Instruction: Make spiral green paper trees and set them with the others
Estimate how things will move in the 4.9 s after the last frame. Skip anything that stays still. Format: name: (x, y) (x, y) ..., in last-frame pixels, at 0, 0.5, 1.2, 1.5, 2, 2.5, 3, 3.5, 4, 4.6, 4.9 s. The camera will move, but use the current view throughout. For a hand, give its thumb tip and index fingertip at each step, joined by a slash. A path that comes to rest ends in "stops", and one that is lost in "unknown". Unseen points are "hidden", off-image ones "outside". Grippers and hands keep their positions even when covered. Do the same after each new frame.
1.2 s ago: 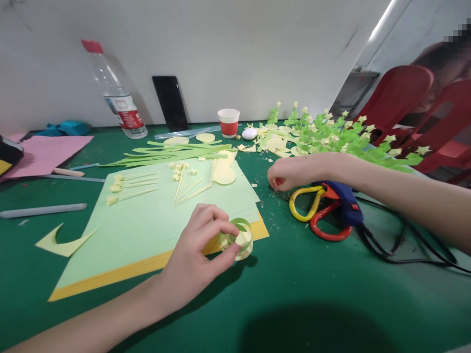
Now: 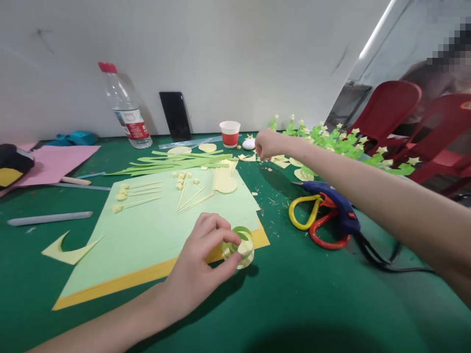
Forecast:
spiral green paper tree with star: (241, 247) (242, 248) (241, 246) (242, 247) (242, 247) (242, 247) (243, 246) (244, 248) (247, 248) (247, 249) (253, 242)
left hand: (235, 243)/(239, 252) (235, 244)/(240, 252) (235, 243)/(239, 253) (235, 243)/(241, 253) (235, 245)/(239, 253) (236, 244)/(240, 252) (235, 244)/(240, 252) (237, 242)/(238, 250) (240, 243)/(240, 251) (241, 245)/(243, 244) (233, 242)/(239, 220)

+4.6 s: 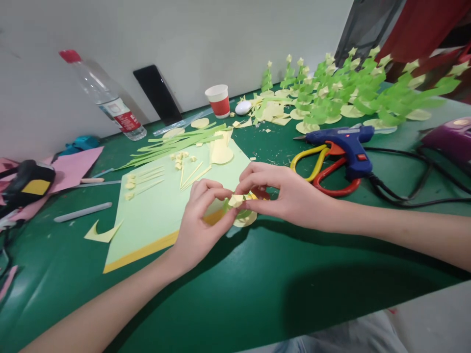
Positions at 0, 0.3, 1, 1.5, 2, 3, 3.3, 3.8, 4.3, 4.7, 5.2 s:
spiral green paper tree with star: (242, 209) (243, 201) (219, 171) (222, 171) (222, 171) (220, 172) (218, 175) (220, 174) stops
left hand: (235, 206)/(235, 204) (227, 205)/(226, 182) (192, 180)/(195, 172) (196, 181)/(200, 175) (196, 182)/(200, 176) (196, 185)/(203, 178) stops
right hand: (242, 205)/(237, 207) (243, 190)/(243, 195) (214, 165)/(216, 165) (239, 171)/(232, 162) (249, 157)/(248, 160) (220, 168)/(218, 162) (219, 173)/(218, 174) (221, 169)/(221, 171) (235, 170)/(232, 159) (237, 167)/(232, 160) (217, 166)/(215, 162)

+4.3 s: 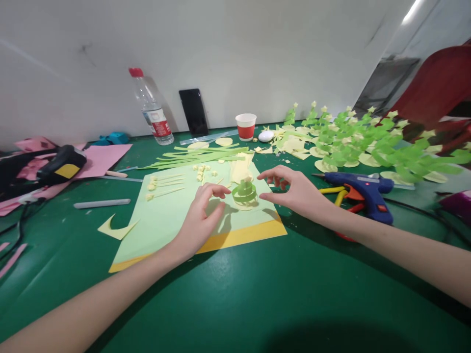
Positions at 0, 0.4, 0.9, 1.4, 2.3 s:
spiral green paper tree with star: (245, 193) (245, 193) (243, 192) (373, 90) (467, 82)
right hand: (260, 194)/(256, 183) (261, 192)/(257, 184) (242, 187)/(241, 182) (399, 71)/(391, 71) outside

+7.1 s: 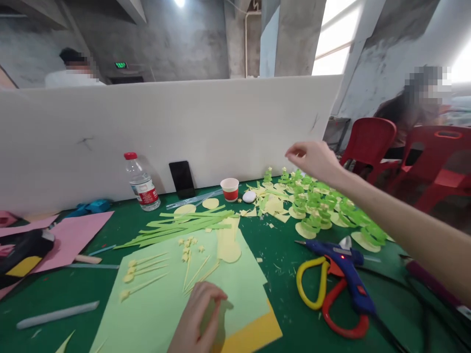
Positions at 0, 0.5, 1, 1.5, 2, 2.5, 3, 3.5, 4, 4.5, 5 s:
yellow paper stick with star tip: (142, 286) (142, 286) (142, 286) (195, 292) (248, 298) (237, 302) stops
long green paper strip: hidden hidden hidden hidden hidden hidden (175, 177) (266, 335) outside outside (281, 344)
right hand: (287, 159)/(286, 160) outside unknown

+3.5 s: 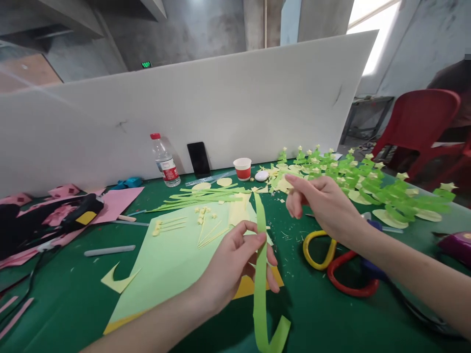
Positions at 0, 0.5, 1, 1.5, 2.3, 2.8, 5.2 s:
long green paper strip: (261, 265) (275, 265) (269, 272) (266, 246) (267, 239) (264, 242) (269, 307)
left hand: (266, 230)/(263, 241) (279, 249)/(274, 262) (271, 261)/(262, 301) (271, 259)/(272, 261) (253, 243)/(262, 254) (248, 244)/(252, 262) (287, 265)/(310, 274)
right hand: (277, 182)/(292, 215) (258, 233)/(275, 255) (258, 250)/(277, 270) (262, 251)/(276, 279) (257, 244)/(284, 275) (253, 241)/(283, 276) unknown

